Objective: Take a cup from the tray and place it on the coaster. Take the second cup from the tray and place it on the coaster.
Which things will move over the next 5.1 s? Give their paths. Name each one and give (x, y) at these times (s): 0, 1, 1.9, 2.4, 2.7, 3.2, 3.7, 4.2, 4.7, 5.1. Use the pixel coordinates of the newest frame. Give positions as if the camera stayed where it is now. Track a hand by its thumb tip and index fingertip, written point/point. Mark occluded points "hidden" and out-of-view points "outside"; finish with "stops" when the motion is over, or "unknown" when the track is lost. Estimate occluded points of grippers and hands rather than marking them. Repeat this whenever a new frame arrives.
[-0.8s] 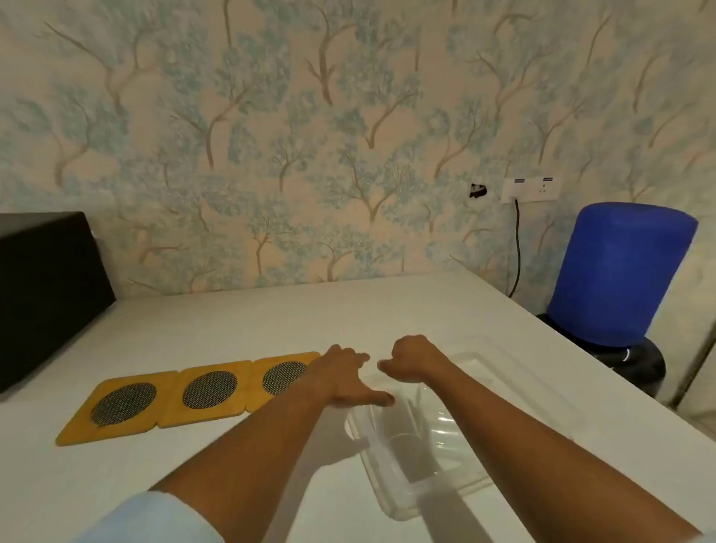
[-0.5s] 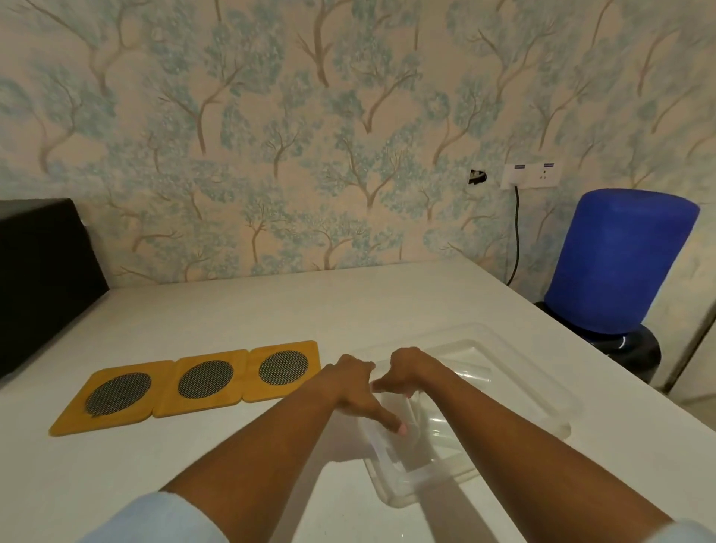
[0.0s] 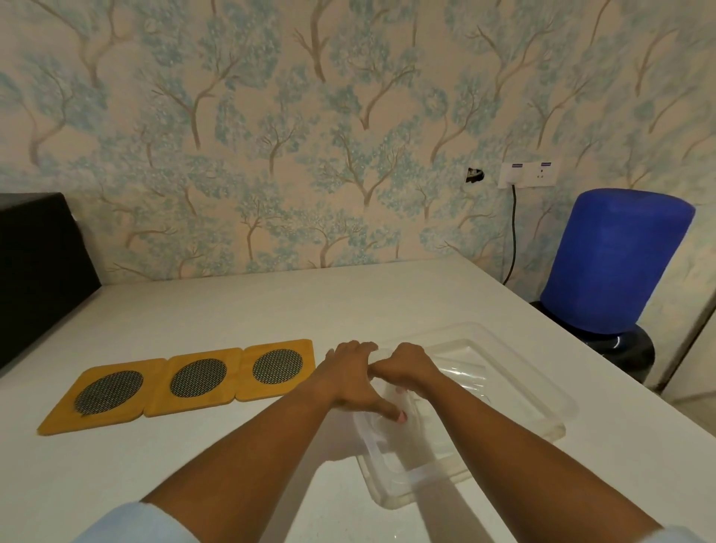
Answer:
clear glass cup: (395, 403) (289, 333) (274, 336) (278, 341) stops
clear glass cup: (461, 377) (461, 377) (461, 377) (461, 377) (461, 377) (461, 377) (434, 368) (404, 315) (300, 312) (217, 331)
left hand: (406, 418)/(378, 345) (302, 347)/(286, 316) (281, 348)/(259, 320) (317, 321)/(279, 273) (371, 349)/(359, 302) (417, 378)/(420, 341) (420, 369)/(427, 344) (409, 296)/(397, 315) (313, 274)/(299, 292) (240, 291)/(223, 294)
right hand: (368, 377)/(384, 376) (277, 332)/(301, 310) (268, 341)/(285, 325) (316, 312)/(337, 293) (368, 325)/(383, 306) (431, 370)/(435, 347) (441, 389)/(438, 366) (390, 330)/(408, 304) (283, 294)/(308, 283) (205, 315)/(229, 301)

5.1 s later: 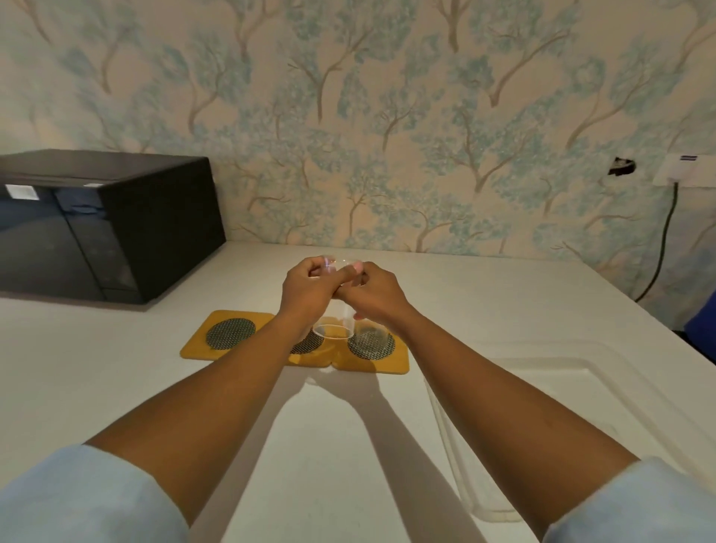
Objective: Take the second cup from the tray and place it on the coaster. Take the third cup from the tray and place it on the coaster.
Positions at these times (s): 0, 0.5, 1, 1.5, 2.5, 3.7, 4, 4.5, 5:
clear glass cup: (336, 301) (304, 305) (297, 313) stops
clear glass cup: (565, 438) (565, 438) (565, 438) (565, 438) (565, 438) (527, 400) (483, 342) (354, 335) (230, 325)
left hand: (358, 265)/(338, 266) (321, 286)/(298, 271) (312, 296)/(289, 281) (308, 295)/(279, 275) (475, 341)/(469, 313) (519, 409)/(507, 364) (473, 333)/(462, 321) (360, 302)/(361, 293) (261, 306)/(259, 284)
right hand: (324, 284)/(342, 273) (295, 307)/(311, 293) (294, 319)/(307, 304) (297, 325)/(316, 302) (478, 349)/(493, 332) (523, 425)/(528, 375) (470, 360)/(487, 338) (344, 327)/(368, 317) (241, 330)/(257, 304)

